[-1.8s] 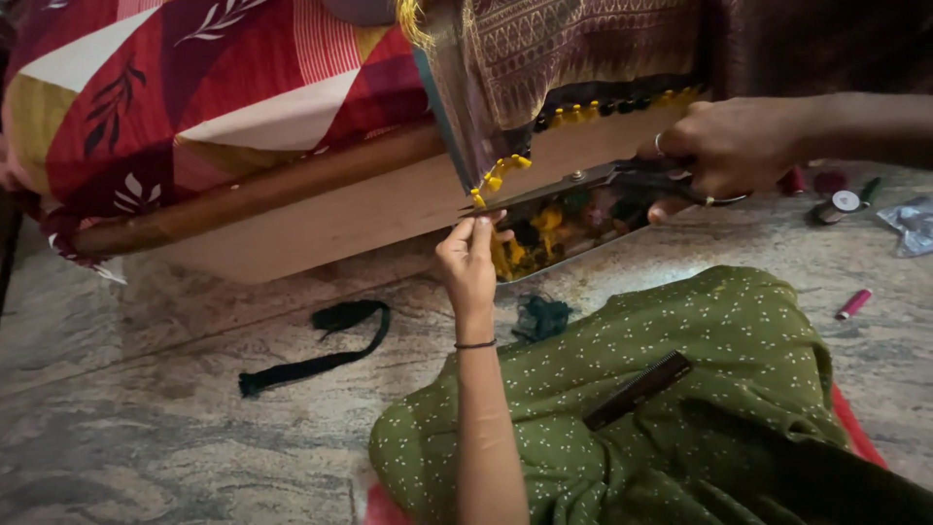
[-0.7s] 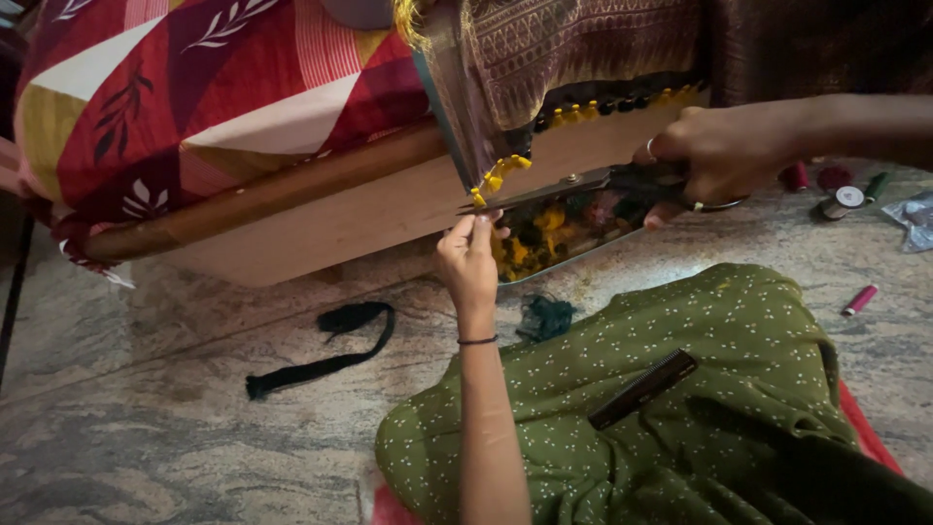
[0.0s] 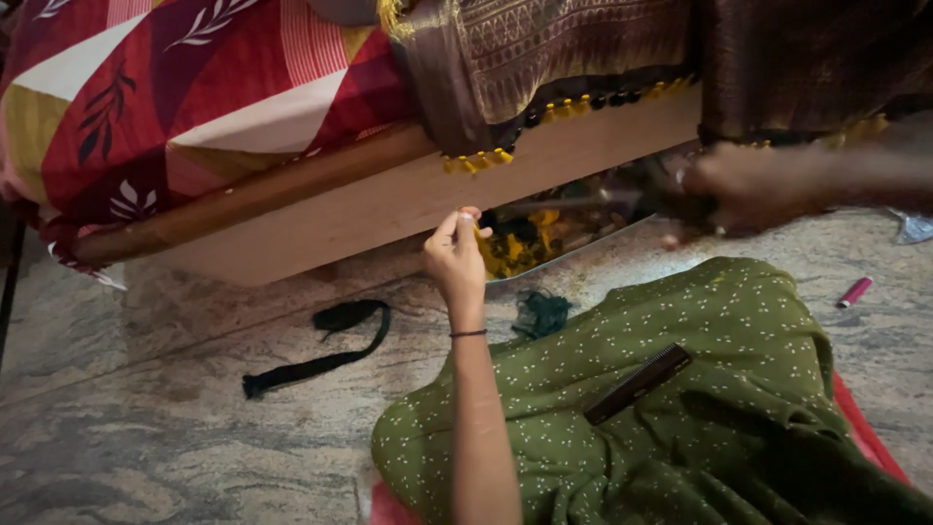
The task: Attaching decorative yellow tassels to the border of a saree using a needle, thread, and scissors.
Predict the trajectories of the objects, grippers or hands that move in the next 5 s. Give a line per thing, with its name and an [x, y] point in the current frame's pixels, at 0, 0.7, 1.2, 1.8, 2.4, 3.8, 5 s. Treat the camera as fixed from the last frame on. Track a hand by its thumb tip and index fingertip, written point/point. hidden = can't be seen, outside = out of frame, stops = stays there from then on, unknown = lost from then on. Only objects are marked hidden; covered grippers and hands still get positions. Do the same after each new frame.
black-handled scissors: [627, 200] [644, 444] stops
short yellow silk thread bundle: [481, 244] [495, 249] [496, 329] [503, 430] [488, 431] stops
brown and gold saree with tassels: [586, 50] [586, 50] [586, 50] [586, 50] [523, 54] [522, 55] [552, 51]
left hand: [465, 211]/[476, 209] [475, 228]/[490, 219] [453, 244]/[463, 240] [440, 212]/[442, 217] [418, 191]/[428, 188] [436, 191]/[435, 174] [443, 181]/[443, 176]
right hand: [678, 242]/[702, 226] [609, 363]/[606, 345] [534, 400]/[530, 415] [517, 516]/[508, 509] [488, 312]/[481, 317] [555, 176]/[550, 173] [779, 56]/[750, 43]

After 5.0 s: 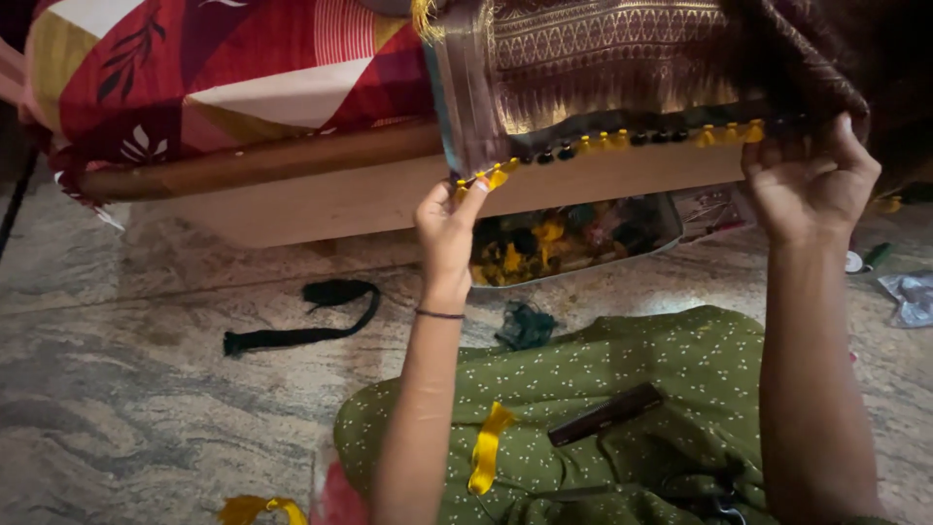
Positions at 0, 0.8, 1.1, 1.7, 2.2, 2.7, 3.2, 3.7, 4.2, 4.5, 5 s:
left hand: [481, 183]/[481, 177] [484, 184]/[488, 175] [475, 185]/[479, 181] [457, 188]/[484, 171] [501, 192]/[505, 185] [482, 188]/[493, 184] [465, 191]/[475, 180] [474, 193]/[477, 189] [438, 194]/[482, 168] [468, 194]/[487, 189] [489, 190]/[507, 175]
right hand: [851, 114]/[822, 95] [656, 174]/[648, 174] [525, 204]/[514, 188] [585, 158]/[569, 159] [596, 148]/[580, 146] [538, 186]/[538, 176] [532, 197]/[536, 180] [499, 196]/[513, 175] [571, 178]/[564, 168] [589, 160]/[576, 159] [591, 160]/[583, 156]

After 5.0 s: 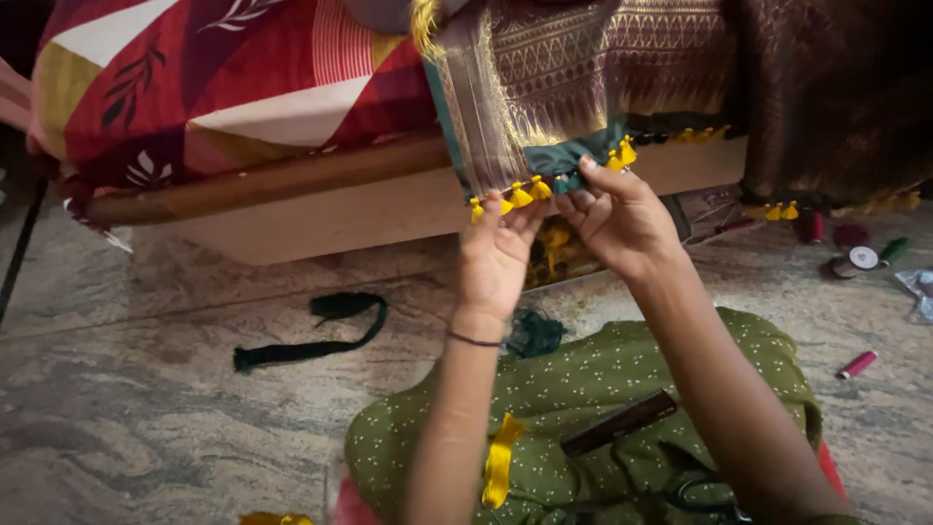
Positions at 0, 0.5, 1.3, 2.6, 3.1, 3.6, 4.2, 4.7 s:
brown and gold saree with tassels: [618, 73] [617, 72] [617, 71] [666, 83] [630, 88] [629, 91] [634, 89] [630, 79]
left hand: [487, 194]/[504, 179] [527, 194]/[526, 182] [544, 193]/[541, 181] [479, 192]/[548, 144] [542, 182]/[546, 168] [546, 182]/[545, 174] [554, 181]/[562, 174] [565, 183]/[564, 183]
right hand: [588, 161]/[580, 157] [552, 191]/[570, 167] [632, 167]/[631, 158] [915, 110]/[886, 109] [648, 179]/[636, 166] [571, 179]/[579, 175] [607, 204]/[613, 205] [746, 134]/[724, 131]

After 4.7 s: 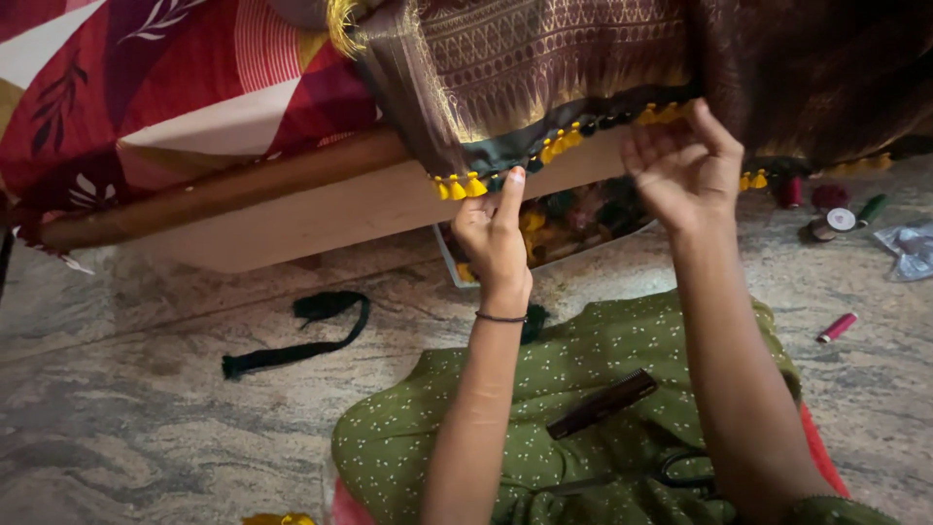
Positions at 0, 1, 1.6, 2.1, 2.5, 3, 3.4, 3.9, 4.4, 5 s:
brown and gold saree with tassels: [571, 58] [601, 61] [581, 70] [581, 64] [571, 74] [574, 73] [569, 76] [549, 78] [538, 73] [528, 81]
left hand: [515, 172]/[515, 172] [473, 182]/[511, 135] [527, 168]/[527, 161] [525, 170]/[528, 160] [534, 166]/[539, 163] [523, 166]/[522, 196] [448, 180]/[537, 139] [389, 193]/[439, 154] [377, 201]/[396, 183] [416, 205]/[408, 207]
right hand: [696, 107]/[676, 104] [807, 63]/[790, 68] [571, 140]/[564, 138] [571, 167]/[580, 152] [656, 117]/[644, 120] [660, 116]/[646, 121] [673, 112]/[648, 110] [667, 112]/[649, 112] [561, 125]/[541, 124] [445, 194]/[440, 191]

